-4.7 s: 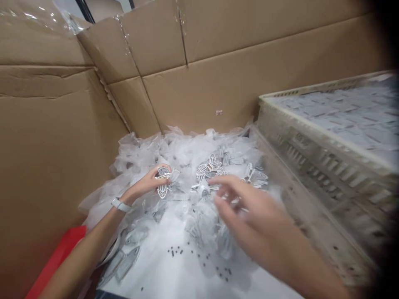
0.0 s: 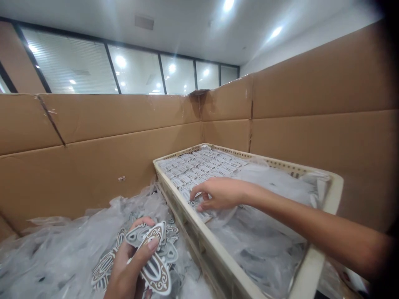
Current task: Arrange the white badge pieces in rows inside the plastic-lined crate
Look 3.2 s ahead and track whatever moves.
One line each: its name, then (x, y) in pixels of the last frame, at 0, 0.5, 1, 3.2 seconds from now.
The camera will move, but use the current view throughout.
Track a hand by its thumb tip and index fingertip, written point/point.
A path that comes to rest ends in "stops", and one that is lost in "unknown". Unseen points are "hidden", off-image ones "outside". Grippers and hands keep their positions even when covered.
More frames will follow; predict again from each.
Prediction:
bunch of white badge pieces: (150, 253) (143, 262) (146, 283) hidden
white badge piece: hidden hidden (153, 236) (199, 207)
left hand: (163, 235)/(152, 222) (141, 229)/(151, 223) (151, 235)/(158, 237) unknown
right hand: (198, 212)/(192, 202) (147, 254)/(140, 232) (156, 238)/(153, 223) (201, 204)/(214, 196)

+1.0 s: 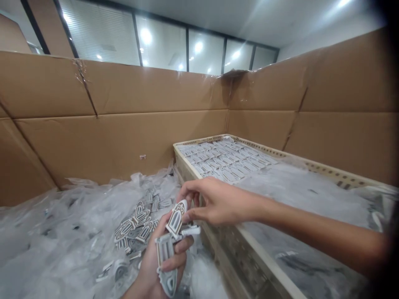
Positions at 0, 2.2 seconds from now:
white badge piece: (177, 217) (223, 198)
right hand: (183, 220)/(179, 205) (227, 195)/(241, 191)

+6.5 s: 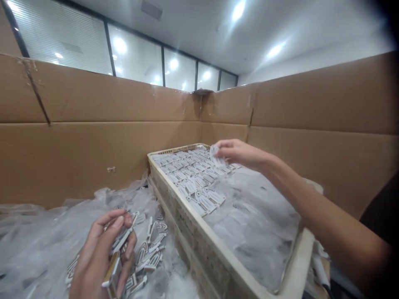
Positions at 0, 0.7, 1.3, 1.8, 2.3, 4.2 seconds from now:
white badge piece: (218, 158) (222, 192) (222, 192) (222, 192) (222, 192) hidden
white badge piece: hidden hidden outside (230, 179) (234, 184) hidden
right hand: (214, 158)/(217, 156) (192, 186)/(198, 184) outside/(192, 271) (225, 177)/(236, 173) (224, 187)/(225, 181) (228, 174)/(231, 173)

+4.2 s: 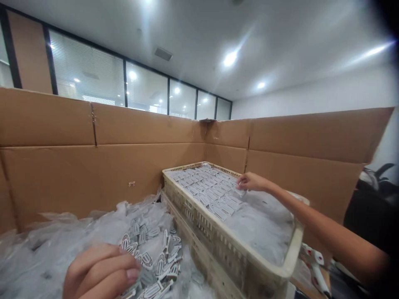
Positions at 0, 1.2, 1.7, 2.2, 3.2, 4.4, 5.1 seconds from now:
bunch of white badge pieces: hidden hidden (128, 256) (128, 256) (134, 270) (137, 265) (175, 258)
left hand: (147, 254)/(147, 235) (165, 243)/(161, 245) (132, 256)/(127, 243) (137, 269)/(130, 242) (138, 280)/(136, 264) (148, 270)/(139, 260) (188, 247)/(181, 235)
right hand: (236, 190)/(238, 189) (237, 190)/(237, 191) (237, 187)/(235, 188) (238, 191)/(235, 192) (236, 192)/(235, 194) (241, 196)/(239, 200) (198, 241)/(175, 221)

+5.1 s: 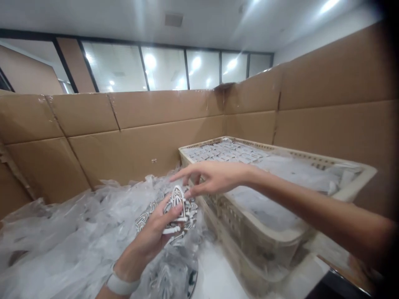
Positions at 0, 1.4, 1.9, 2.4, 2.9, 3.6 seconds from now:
bunch of white badge pieces: (176, 211) (181, 242) (182, 240) (182, 234) (183, 229) (185, 221)
white badge piece: hidden (181, 211) (217, 137) (258, 154) (264, 159) hidden
left hand: (182, 203)/(182, 195) (170, 246)/(187, 232) (172, 244)/(190, 223) unknown
right hand: (185, 197)/(170, 182) (187, 208)/(185, 201) (216, 125)/(218, 127) (249, 155)/(250, 149) (262, 162)/(258, 160) (243, 152)/(240, 153)

